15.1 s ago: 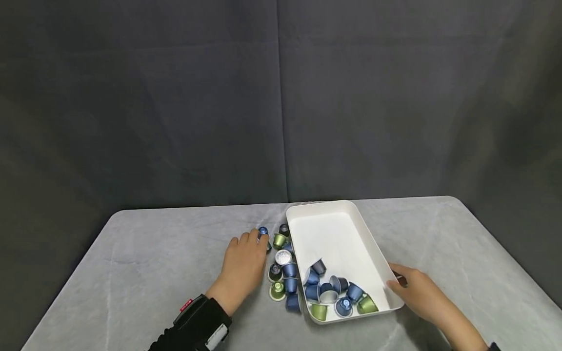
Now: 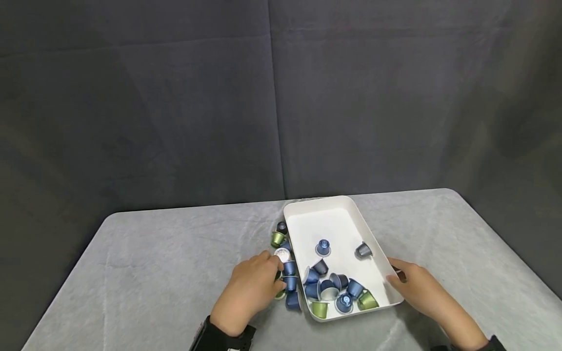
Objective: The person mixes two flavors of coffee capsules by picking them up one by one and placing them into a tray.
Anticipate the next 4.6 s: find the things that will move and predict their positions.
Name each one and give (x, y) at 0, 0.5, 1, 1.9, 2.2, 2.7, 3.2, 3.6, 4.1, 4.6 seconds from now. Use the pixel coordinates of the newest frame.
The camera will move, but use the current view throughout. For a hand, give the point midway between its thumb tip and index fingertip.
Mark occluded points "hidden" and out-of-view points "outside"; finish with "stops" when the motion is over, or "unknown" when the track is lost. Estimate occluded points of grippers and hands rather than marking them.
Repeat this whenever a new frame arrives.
green coffee capsule: (280, 293) (278, 287) (280, 286) (283, 290) (282, 288) (279, 275) (281, 262) (279, 252) (282, 236) (290, 227)
left hand: (285, 274) (279, 285) (279, 287) (279, 283) (277, 279) (278, 270) (278, 260) (278, 251) (281, 235) (293, 224)

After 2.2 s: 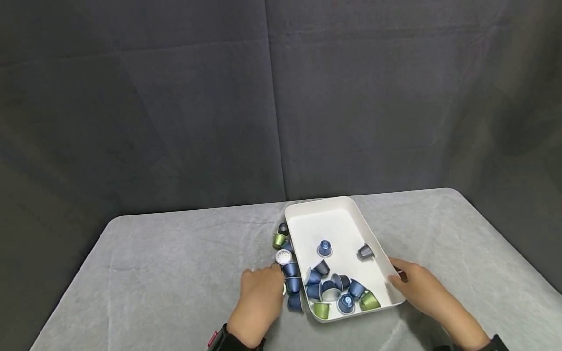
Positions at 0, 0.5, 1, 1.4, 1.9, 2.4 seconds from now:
green coffee capsule: (284, 289) (281, 276) (283, 263) (280, 253) (283, 237) (292, 229)
left hand: (279, 280) (279, 271) (280, 261) (280, 252) (283, 236) (295, 225)

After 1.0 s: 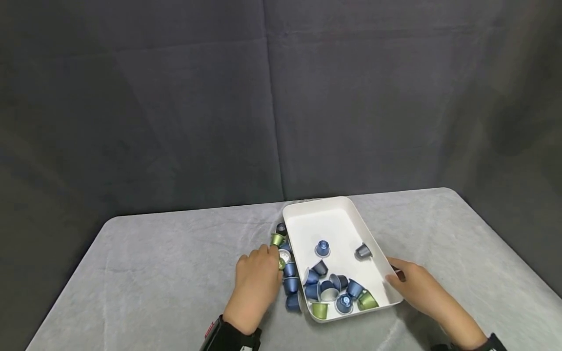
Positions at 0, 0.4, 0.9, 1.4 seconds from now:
green coffee capsule: (281, 263) (279, 253) (281, 237) (290, 229)
left hand: (278, 261) (278, 252) (281, 237) (293, 225)

